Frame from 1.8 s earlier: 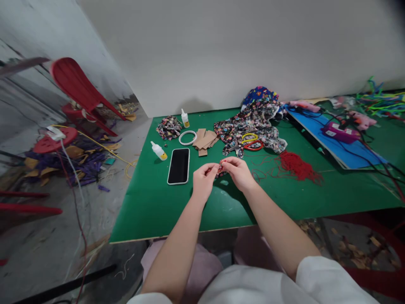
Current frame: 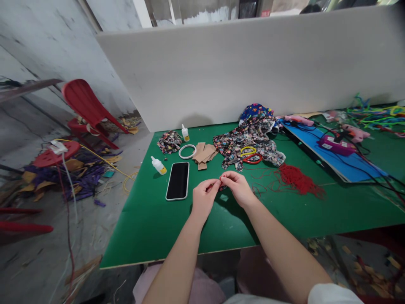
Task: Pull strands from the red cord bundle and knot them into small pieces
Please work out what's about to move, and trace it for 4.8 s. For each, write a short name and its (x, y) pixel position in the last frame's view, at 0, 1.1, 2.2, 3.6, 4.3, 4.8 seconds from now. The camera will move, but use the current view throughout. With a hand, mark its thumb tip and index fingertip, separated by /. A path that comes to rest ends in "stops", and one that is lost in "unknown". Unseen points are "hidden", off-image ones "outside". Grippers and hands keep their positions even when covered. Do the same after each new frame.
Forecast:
small bunch of red cord strands: (221, 183) (220, 181) (220, 184) (230, 179) (226, 179) (242, 170)
left hand: (219, 182)/(221, 182) (218, 182)/(221, 182) (218, 184)/(220, 185) (224, 184)/(226, 187) (226, 184)/(228, 189) (232, 190)/(233, 188)
right hand: (220, 178)/(221, 179) (220, 179)/(219, 179) (219, 181)/(219, 182) (229, 169)/(229, 172) (228, 156)/(229, 157) (249, 140)/(252, 142)

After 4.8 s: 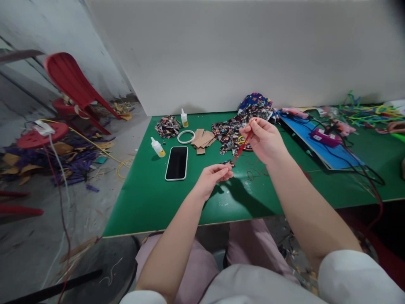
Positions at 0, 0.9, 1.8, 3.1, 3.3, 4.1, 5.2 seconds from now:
small bunch of red cord strands: (240, 149) (245, 156) (222, 162) (227, 168) (229, 168) stops
left hand: (230, 169)/(230, 169) (228, 172)/(228, 160) (225, 163)/(226, 165) (227, 170)/(228, 170) (228, 169)/(230, 170) (228, 171)/(231, 169) (227, 169)/(231, 173)
right hand: (249, 121)/(251, 123) (249, 138)/(248, 139) (223, 162)/(224, 162) (228, 170)/(231, 165) (229, 169)/(233, 167) (237, 173)/(234, 171) (232, 174)/(230, 164)

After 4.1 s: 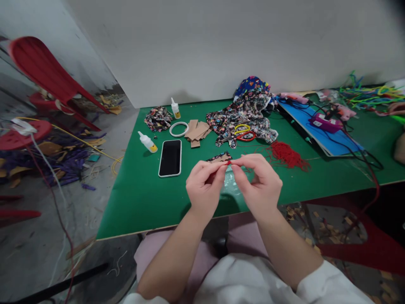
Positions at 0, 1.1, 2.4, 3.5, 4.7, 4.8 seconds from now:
small bunch of red cord strands: (228, 162) (227, 161) (228, 161) (233, 164) (252, 174) (254, 174)
left hand: (224, 166)/(227, 163) (222, 164)/(227, 168) (222, 163)/(226, 165) (229, 166)/(231, 171) (245, 171)/(246, 176) (247, 171)/(247, 175)
right hand: (234, 167)/(230, 165) (228, 169)/(226, 158) (233, 164)/(231, 163) (236, 162)/(232, 160) (281, 166)/(283, 160) (283, 167)/(282, 160)

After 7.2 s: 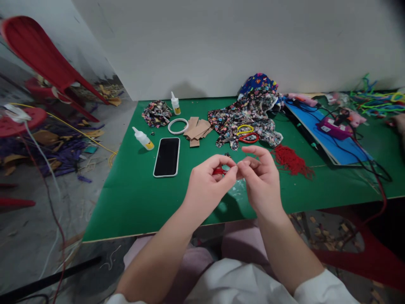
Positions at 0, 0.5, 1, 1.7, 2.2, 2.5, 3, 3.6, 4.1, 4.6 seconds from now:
small bunch of red cord strands: (219, 171) (219, 171) (220, 172) (220, 172) (219, 173) (219, 173) (217, 171) hidden hidden (207, 162)
left hand: (236, 169)/(235, 172) (236, 171)/(231, 174) (237, 172)/(233, 174) (235, 172)/(233, 172) (234, 170)/(236, 171) (234, 171)/(234, 173) (233, 168)/(232, 169) (222, 154)/(226, 153) (225, 161)/(229, 163) (213, 161)/(218, 159)
right hand: (239, 162)/(245, 150) (237, 165)/(241, 154) (237, 166)/(240, 156) (240, 165)/(243, 154) (238, 164)/(244, 153) (238, 165)/(244, 154) (241, 164)/(244, 154) (217, 174)/(215, 161) (223, 170)/(218, 171) (216, 161)/(214, 163)

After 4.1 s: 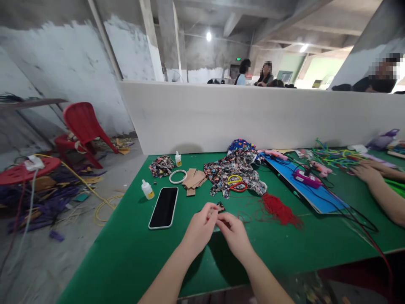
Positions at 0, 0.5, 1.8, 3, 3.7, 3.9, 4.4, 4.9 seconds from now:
small bunch of red cord strands: hidden (201, 212) (211, 215) (212, 208) stops
left hand: (216, 210)/(220, 212) (207, 210)/(211, 208) (210, 214)/(211, 218) (210, 210)/(211, 211) stops
right hand: (215, 219)/(211, 221) (209, 210)/(208, 212) (211, 212)/(211, 214) (212, 209)/(213, 208) (216, 203)/(215, 205) (216, 203)/(215, 205) (213, 209)/(214, 211) (215, 205)/(212, 207)

